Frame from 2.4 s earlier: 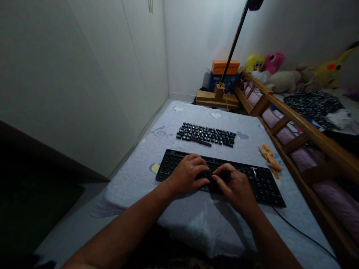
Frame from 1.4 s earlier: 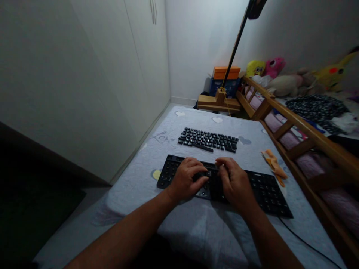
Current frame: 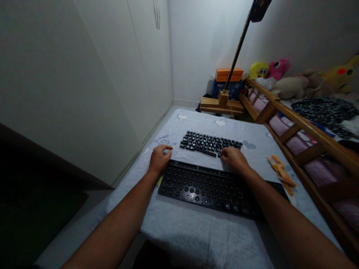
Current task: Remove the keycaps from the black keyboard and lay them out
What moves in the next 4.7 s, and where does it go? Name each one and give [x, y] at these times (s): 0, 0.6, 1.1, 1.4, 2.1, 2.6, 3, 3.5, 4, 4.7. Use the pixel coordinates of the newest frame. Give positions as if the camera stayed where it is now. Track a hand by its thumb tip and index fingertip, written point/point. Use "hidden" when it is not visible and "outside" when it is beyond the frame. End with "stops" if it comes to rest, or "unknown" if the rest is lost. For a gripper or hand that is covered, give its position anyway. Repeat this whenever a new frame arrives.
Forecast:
right hand: [223, 156]/[221, 155] [216, 153]/[216, 154] [214, 155]/[213, 155] [214, 154]/[214, 154] [214, 154]/[214, 154] [215, 154]/[214, 154] [214, 155]/[214, 153] [223, 157]/[221, 154] [222, 156]/[220, 154] [217, 156]/[215, 154]

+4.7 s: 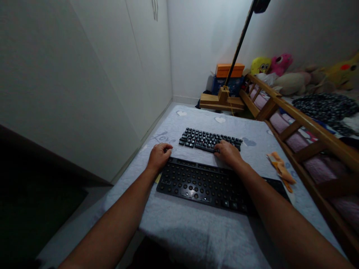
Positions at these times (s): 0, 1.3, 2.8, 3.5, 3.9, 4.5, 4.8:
wire keycap puller: hidden [244, 191] [245, 214] [245, 218] [243, 218] [246, 213] [244, 206]
left hand: [170, 150]/[173, 149] [169, 146]/[171, 145] [201, 172]/[206, 168] stops
right hand: [216, 153]/[215, 151] [251, 184]/[245, 188] [237, 211]/[236, 214] [235, 212]/[233, 214] [233, 212]/[230, 214] [238, 209]/[237, 212] [235, 204]/[234, 205]

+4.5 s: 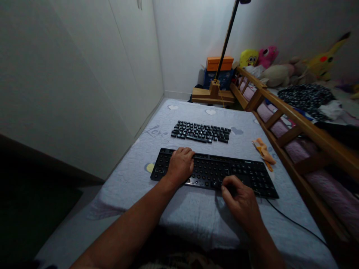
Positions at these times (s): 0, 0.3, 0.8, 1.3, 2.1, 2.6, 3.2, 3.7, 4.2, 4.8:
small black keycap: [215, 184] [215, 184] [215, 184] [215, 184] [214, 184] [216, 182] [212, 175] [210, 173] [211, 173] [209, 167]
wire keycap puller: [231, 189] [229, 184] [229, 186] [229, 183] [231, 173] [233, 167] [233, 170] [231, 169] [235, 165] [216, 167]
left hand: [192, 160]/[196, 156] [192, 160]/[196, 156] [192, 160]/[196, 156] [192, 159]/[196, 155] [192, 160]/[196, 155] [192, 159]/[196, 156] [206, 173]/[209, 166] [209, 176]/[209, 174] [210, 177]/[211, 174] [207, 169]/[208, 165]
right hand: [224, 186]/[223, 189] [222, 183]/[221, 185] [220, 186]/[220, 184] [219, 185]/[219, 182] [218, 180]/[219, 179] [218, 178]/[219, 177] [216, 173]/[217, 172] [213, 171]/[214, 171] [223, 159]/[218, 168] [212, 168]/[208, 165]

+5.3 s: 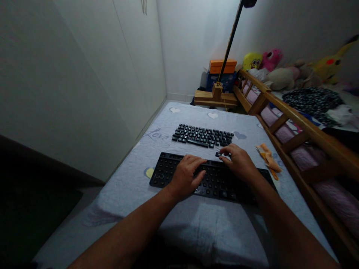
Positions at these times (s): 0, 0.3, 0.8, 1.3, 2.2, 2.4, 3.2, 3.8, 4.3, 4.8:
small black keycap: [217, 155] [218, 147] stops
wire keycap puller: [225, 154] hidden hidden hidden [244, 181] [243, 190] [238, 205] [241, 202] [241, 201] [240, 197]
right hand: [220, 157]/[219, 155] [220, 149]/[219, 147] [219, 148]/[216, 146] [219, 148]/[217, 147] [250, 166]/[237, 176] [238, 188]/[234, 190] [230, 203]/[228, 201] [232, 198]/[231, 199] [233, 197]/[231, 199] [232, 193]/[231, 196]

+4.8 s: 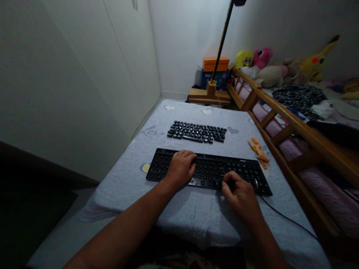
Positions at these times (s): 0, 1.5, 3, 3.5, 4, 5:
small black keycap: [217, 184] [218, 181] [207, 168] [214, 151] [217, 143] [216, 143]
wire keycap puller: [232, 185] [233, 169] [214, 166] [222, 150] hidden hidden
left hand: [194, 164]/[198, 158] [194, 164]/[199, 158] [204, 171]/[206, 166] [202, 168]/[205, 159] [199, 167]/[206, 161] [200, 168]/[205, 163]
right hand: [224, 182]/[224, 185] [221, 177]/[222, 176] [212, 169]/[207, 166] [217, 153]/[216, 151] [218, 143]/[217, 141] [219, 143]/[218, 141]

